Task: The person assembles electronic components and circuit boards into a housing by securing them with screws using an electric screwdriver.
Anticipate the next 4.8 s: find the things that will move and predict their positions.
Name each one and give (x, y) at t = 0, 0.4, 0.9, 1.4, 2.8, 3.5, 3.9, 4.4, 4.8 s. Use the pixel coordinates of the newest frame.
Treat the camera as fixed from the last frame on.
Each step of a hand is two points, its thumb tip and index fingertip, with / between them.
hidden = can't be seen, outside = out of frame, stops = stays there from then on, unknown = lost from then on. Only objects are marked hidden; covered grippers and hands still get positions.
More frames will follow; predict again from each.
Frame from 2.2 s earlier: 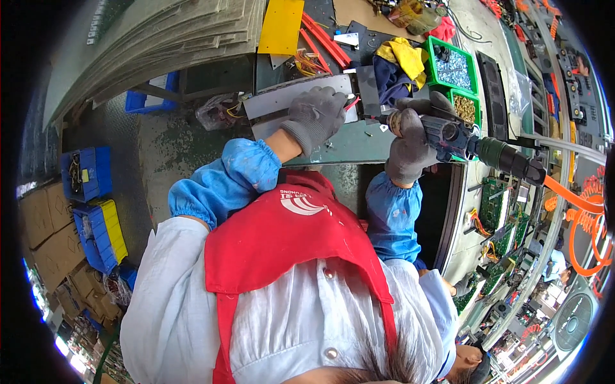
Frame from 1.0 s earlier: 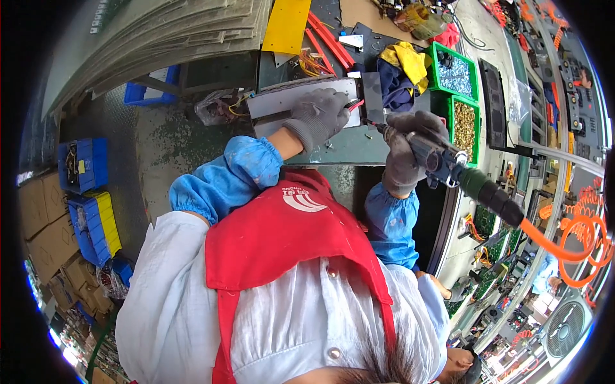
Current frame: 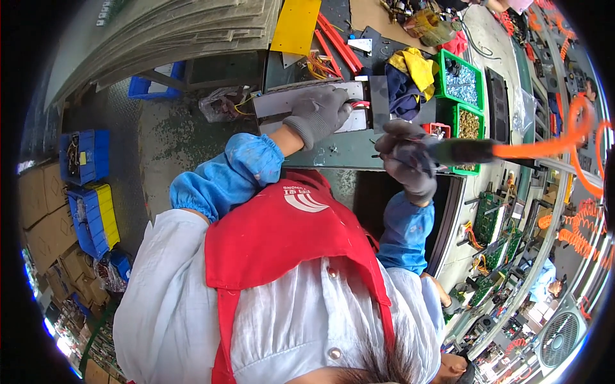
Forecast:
blue and black power screwdriver with orange hose: (423, 154) (463, 181) (460, 176) (457, 174) (456, 173) (446, 168) (459, 177) (447, 183) (442, 191)
green circuit board with silver heatsink and wires: (298, 109) (298, 109) (300, 108) (300, 107) (301, 105) (303, 104) (324, 113) stops
dark gray rectangular plate: (380, 101) (380, 101) (380, 101) (380, 101) (380, 101) (380, 101) (380, 101) (386, 111) (385, 113)
left hand: (349, 110)/(344, 100) (349, 109)/(343, 101) (349, 110)/(342, 102) (349, 110)/(342, 102) (348, 109)/(342, 102) (346, 110)/(341, 102) (375, 112)/(393, 102) (380, 104)/(387, 103) (381, 106)/(388, 104)
right hand: (388, 164)/(389, 129) (425, 162)/(450, 133) (418, 149)/(447, 122) (414, 148)/(445, 123) (414, 147)/(445, 123) (401, 150)/(422, 125) (418, 156)/(452, 128) (405, 154)/(442, 133) (405, 163)/(442, 140)

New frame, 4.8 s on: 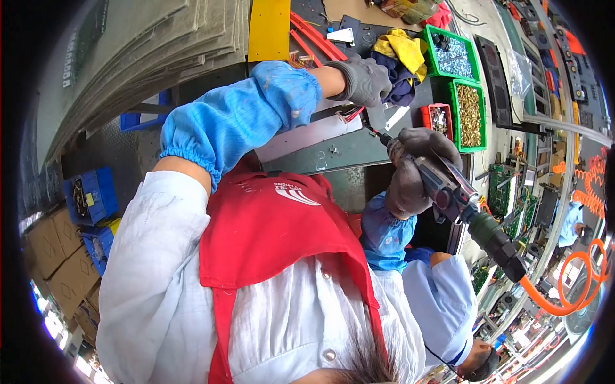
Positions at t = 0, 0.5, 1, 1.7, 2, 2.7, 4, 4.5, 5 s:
blue and black power screwdriver with orange hose: (447, 192) (444, 190) (446, 189) (449, 176) (450, 173) (479, 183) (442, 125) (461, 131) (439, 133)
dark gray rectangular plate: (376, 112) (376, 112) (376, 112) (377, 113) (377, 111) (374, 98) stops
left hand: (372, 99)/(380, 95) (373, 99)/(380, 95) (373, 99)/(379, 95) (376, 99)/(382, 96) (375, 96)/(380, 95) (368, 68)/(375, 59) (370, 75)/(374, 69) stops
right hand: (404, 167)/(441, 136) (401, 158)/(446, 139) (406, 158)/(446, 139) (434, 143)/(435, 133) (400, 131)/(421, 119) (437, 153)/(470, 118) (376, 104)/(403, 72) (407, 101)/(440, 70) (381, 116)/(394, 77)

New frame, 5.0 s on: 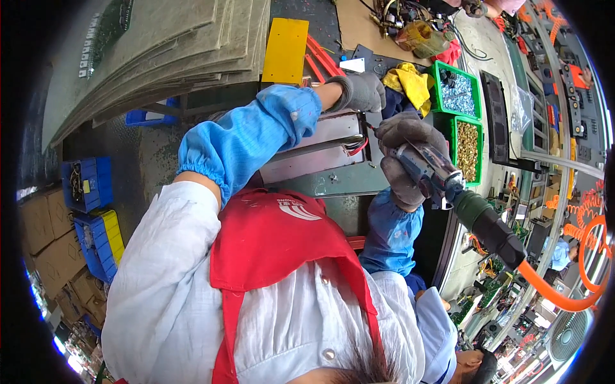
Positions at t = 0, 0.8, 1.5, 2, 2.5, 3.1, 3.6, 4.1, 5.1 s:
blue and black power screwdriver with orange hose: (434, 180) (452, 161) (456, 169) (448, 166) (476, 179) (429, 146) (414, 125) (389, 150) (389, 150)
dark gray rectangular plate: (375, 134) (378, 128) (378, 137) (379, 138) (387, 134) (348, 105) (351, 102) (337, 83) (345, 50)
navy and yellow cloth: (407, 90) (407, 90) (407, 90) (407, 90) (407, 90) (407, 90) (405, 96) (407, 88) (390, 91)
left hand: (376, 111)/(380, 108) (377, 110)/(382, 108) (376, 111)/(380, 108) (379, 111)/(384, 110) (381, 106)/(387, 103) (333, 96)/(341, 93) (327, 93)/(337, 85) (331, 74)/(322, 56) (299, 57)/(296, 50)
right hand: (384, 160)/(401, 125) (392, 135)/(417, 116) (404, 143)/(440, 113) (388, 138)/(415, 113) (434, 157)/(468, 122) (432, 134)/(430, 139) (384, 112)/(417, 108) (433, 86)/(413, 74) (407, 121)/(418, 123)

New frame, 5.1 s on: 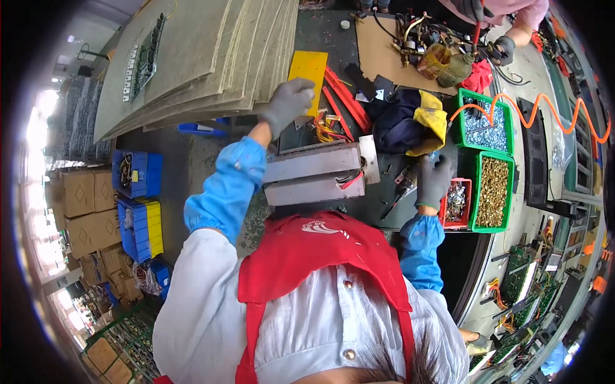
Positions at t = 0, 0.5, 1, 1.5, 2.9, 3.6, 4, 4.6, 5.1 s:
blue and black power screwdriver with orange hose: (411, 176) (411, 176) (411, 176) (411, 176) (411, 176) (423, 162) (422, 155) (425, 165) (425, 165)
green circuit board with silver heatsink and wires: (315, 173) (317, 173) (320, 173) (324, 191) (313, 190) (317, 182) (317, 182) (310, 180) (315, 177)
left hand: (310, 90)/(311, 83) (253, 156)/(269, 166) (276, 161)/(287, 165) (270, 180)/(273, 174) (264, 157)/(270, 155) (252, 122)/(248, 112) (375, 153)/(370, 143) (257, 135)/(252, 145) (260, 175)/(265, 168)
right hand: (426, 155)/(440, 157) (396, 150)/(396, 149) (384, 154)/(383, 151) (388, 162)/(383, 155) (387, 159)/(385, 164) (411, 170)/(434, 175) (401, 165)/(427, 164) (373, 145)/(367, 161) (387, 174)/(382, 178)

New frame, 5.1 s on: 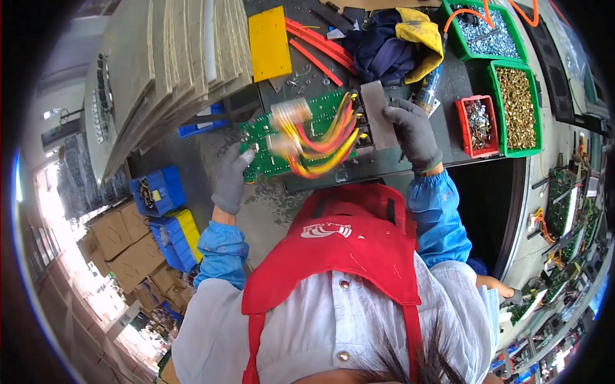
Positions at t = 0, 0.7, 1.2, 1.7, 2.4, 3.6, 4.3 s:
blue and black power screwdriver with orange hose: (430, 84) (430, 84) (430, 84) (430, 84) (430, 84) (428, 90) (538, 141)
green circuit board with silver heatsink and wires: (306, 136) (303, 135) (298, 121) (250, 131) (265, 121) (297, 121) (313, 119)
left hand: (250, 154)/(256, 145) (372, 166)/(343, 122) (253, 119)/(265, 116) (191, 148)/(198, 152) (216, 129)/(223, 127) (260, 144)/(273, 115) (336, 132)/(333, 114)
right hand: (387, 108)/(383, 114) (407, 141)/(400, 148) (401, 142)/(394, 146) (361, 125)/(349, 116) (310, 104)/(296, 82) (417, 98)/(435, 92) (514, 157)/(498, 95)

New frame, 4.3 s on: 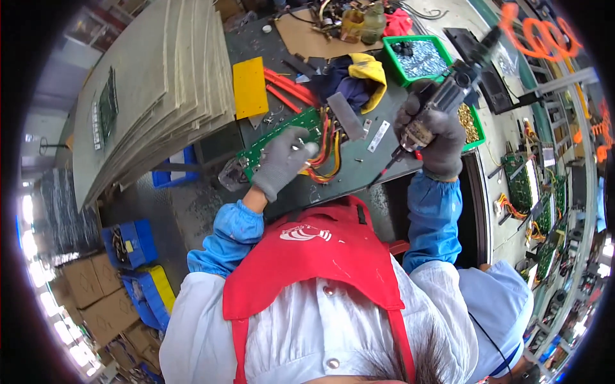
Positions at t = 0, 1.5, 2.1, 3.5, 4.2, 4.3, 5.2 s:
blue and black power screwdriver with orange hose: (447, 96) (398, 127) (443, 111) (388, 91) (387, 85) (384, 84) (363, 110)
left hand: (309, 144)/(305, 133) (323, 139)/(328, 115) (319, 111)/(311, 102) (321, 134)/(311, 136) (321, 134)/(310, 137) (321, 134)/(310, 137) (341, 154)/(325, 150)
right hand: (434, 112)/(416, 84) (345, 127)/(361, 96) (397, 109)/(411, 62) (349, 109)/(352, 81) (348, 104)/(351, 80) (346, 103)/(350, 80) (332, 128)/(332, 106)

